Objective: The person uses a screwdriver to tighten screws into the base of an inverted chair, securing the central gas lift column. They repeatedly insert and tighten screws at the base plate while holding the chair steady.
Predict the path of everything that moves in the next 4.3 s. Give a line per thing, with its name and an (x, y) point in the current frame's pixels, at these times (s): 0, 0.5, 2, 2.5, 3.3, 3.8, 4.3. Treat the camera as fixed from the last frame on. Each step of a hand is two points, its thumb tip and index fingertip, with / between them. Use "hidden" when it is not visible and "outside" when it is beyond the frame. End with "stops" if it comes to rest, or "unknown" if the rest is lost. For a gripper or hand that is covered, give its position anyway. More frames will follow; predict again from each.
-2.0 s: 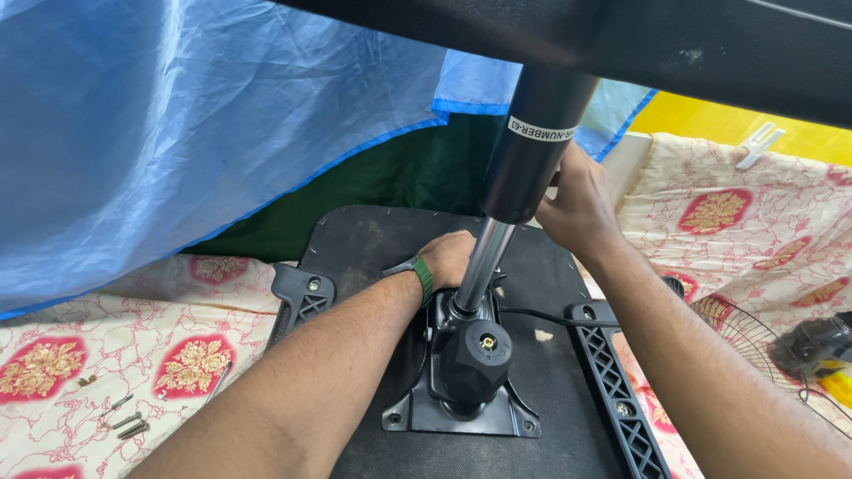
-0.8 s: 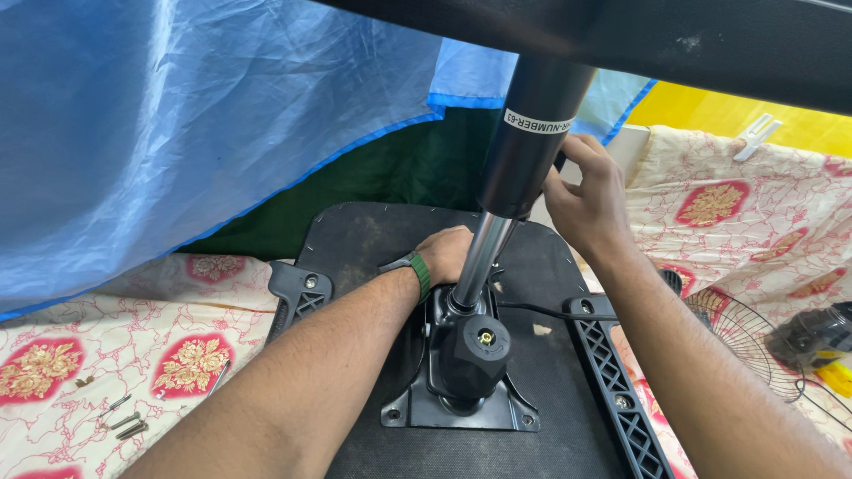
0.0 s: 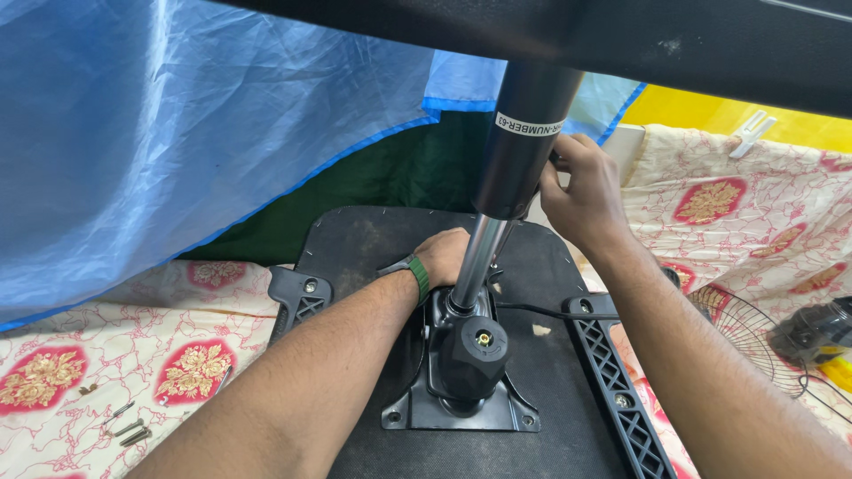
black-handled screwdriver: (530, 204) (531, 203) (529, 205) (546, 176) (526, 205) stops
right hand: (543, 160)/(538, 145) (542, 166)/(549, 130) (537, 172)/(535, 146) (527, 176)/(531, 156) (529, 170)/(534, 148) (535, 171)/(543, 139) (527, 173)/(538, 144)

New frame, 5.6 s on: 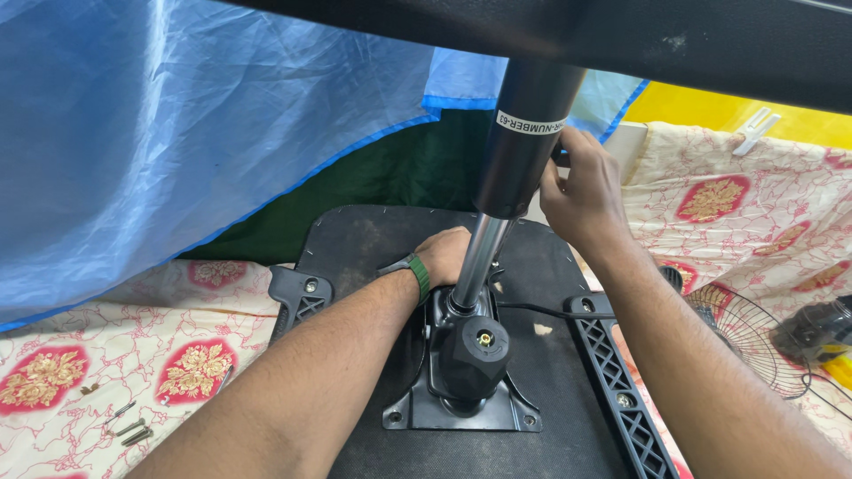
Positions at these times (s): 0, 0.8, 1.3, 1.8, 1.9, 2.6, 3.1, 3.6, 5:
black-handled screwdriver: (532, 198) (531, 203) (533, 204) (532, 205) (532, 204) (552, 163) hidden hidden (556, 220)
left hand: (482, 261)/(477, 267) (490, 257)/(480, 269) (490, 256)/(492, 263) (496, 255)/(483, 266) (494, 258)/(484, 265) (482, 262)/(476, 268) (486, 262)/(482, 256) (487, 270)/(485, 255) (493, 252)/(487, 251)
right hand: (543, 158)/(541, 136) (533, 167)/(539, 141) (539, 169)/(547, 138) (537, 169)/(544, 140) (534, 168)/(541, 141) (526, 162)/(530, 139) (521, 166)/(522, 156) (514, 170)/(523, 162) (567, 199)/(606, 180)

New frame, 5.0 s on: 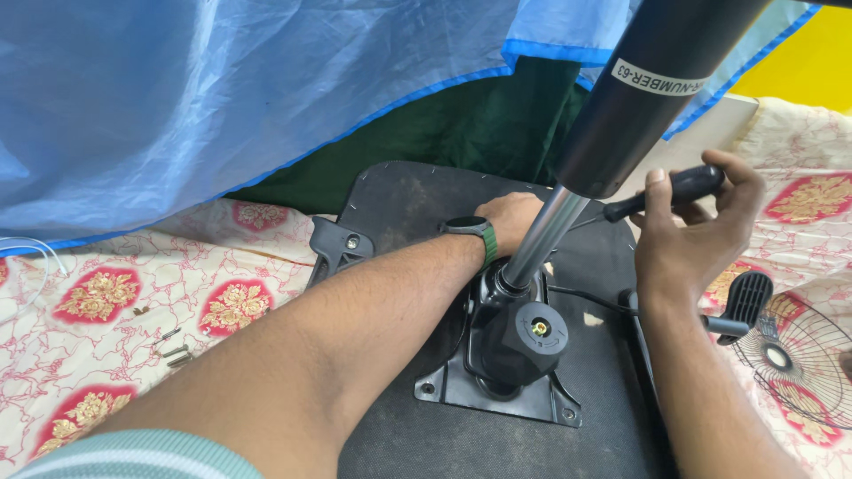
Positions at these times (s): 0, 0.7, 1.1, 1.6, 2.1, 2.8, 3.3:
black-handled screwdriver: (636, 204) (637, 230) stops
left hand: (551, 232)/(544, 231) (562, 204)/(556, 220) (554, 242)/(549, 226) (558, 240)/(550, 221) (555, 218)/(551, 230) (554, 235)/(547, 231) (557, 227)/(558, 237)
right hand: (655, 179)/(710, 161) (676, 204)/(718, 209) (674, 202)/(711, 210) (672, 204)/(705, 210) (670, 204)/(703, 208) stops

